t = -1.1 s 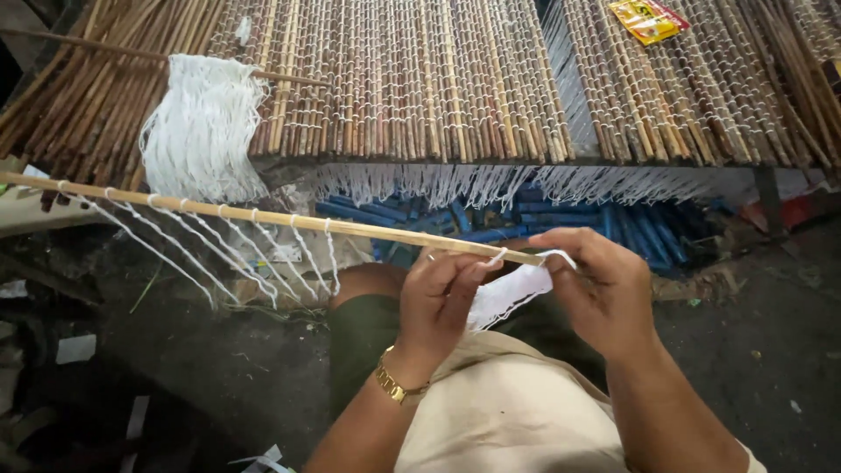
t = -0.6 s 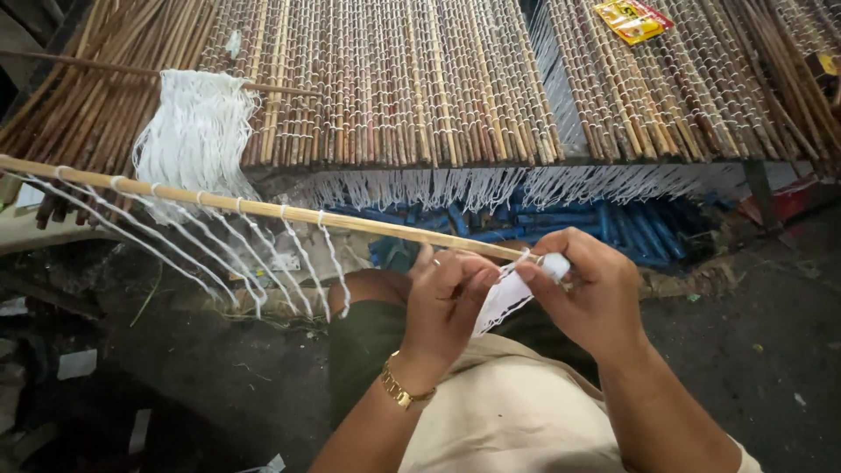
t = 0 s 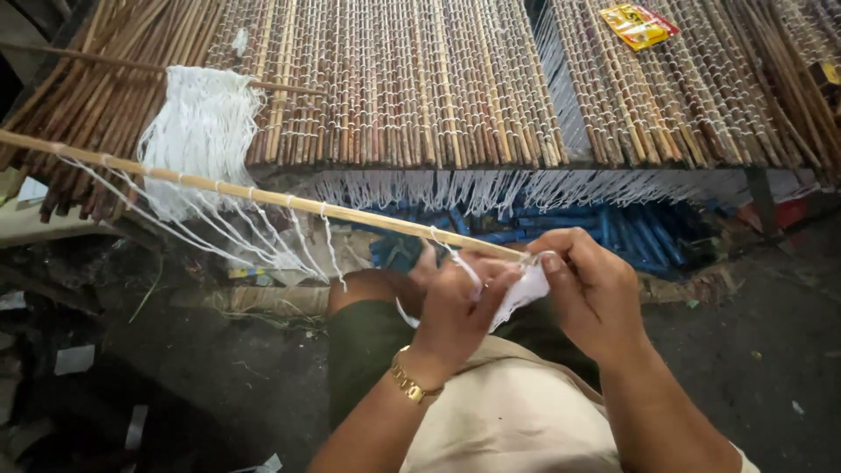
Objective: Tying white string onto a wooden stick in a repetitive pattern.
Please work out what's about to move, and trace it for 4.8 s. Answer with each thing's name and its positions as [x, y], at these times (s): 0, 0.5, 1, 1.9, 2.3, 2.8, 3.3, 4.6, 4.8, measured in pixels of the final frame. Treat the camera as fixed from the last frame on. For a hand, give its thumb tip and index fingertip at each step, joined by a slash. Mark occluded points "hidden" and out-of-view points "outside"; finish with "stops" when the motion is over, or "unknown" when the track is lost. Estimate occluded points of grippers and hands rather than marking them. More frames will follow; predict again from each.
wooden stick with tied strings: [263, 196] [276, 182] [273, 189] [280, 207] [269, 215] [239, 201] [283, 186] [273, 176] [277, 171]
small bundle of white strings: [526, 285] [520, 277] [517, 279] [514, 293] [511, 294] [509, 295] [505, 271] [527, 275] [525, 278]
left hand: [525, 271]/[519, 277] [532, 281]/[497, 278] [489, 260]/[490, 266] [466, 261]/[471, 264] [419, 250]/[439, 262] [426, 254]/[441, 286] [366, 241]/[372, 217] [504, 275]/[506, 263] [511, 271]/[517, 268]
right hand: [553, 254]/[541, 268] [563, 252]/[534, 261] [549, 257]/[534, 260] [535, 266]/[553, 265] [538, 266]/[522, 255] [519, 265]/[500, 256] [540, 247]/[538, 243] [554, 250]/[541, 253] [543, 258]/[547, 257]

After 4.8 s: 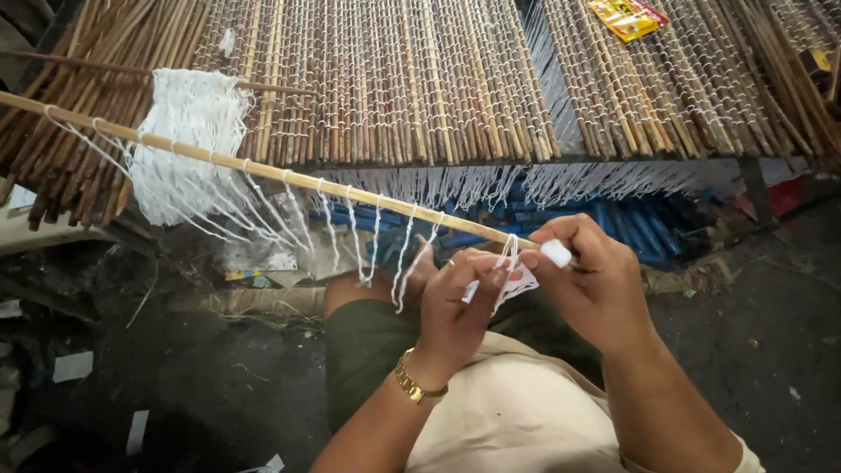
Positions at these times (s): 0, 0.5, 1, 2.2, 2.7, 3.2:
wooden stick with tied strings: [268, 172] [249, 235] [243, 257] [250, 201] [244, 191] [460, 12]
small bundle of white strings: [520, 276] [493, 285] [517, 319] stops
left hand: [506, 269]/[512, 265] [390, 253]/[404, 239] [372, 270]/[386, 262] [490, 275]/[491, 272] [421, 254]/[443, 259] [439, 286]/[448, 301]
right hand: [539, 255]/[543, 254] [559, 279]/[558, 277] [579, 281]/[594, 270] [506, 265]/[495, 252] [524, 259]/[484, 239] [680, 128]/[673, 103]

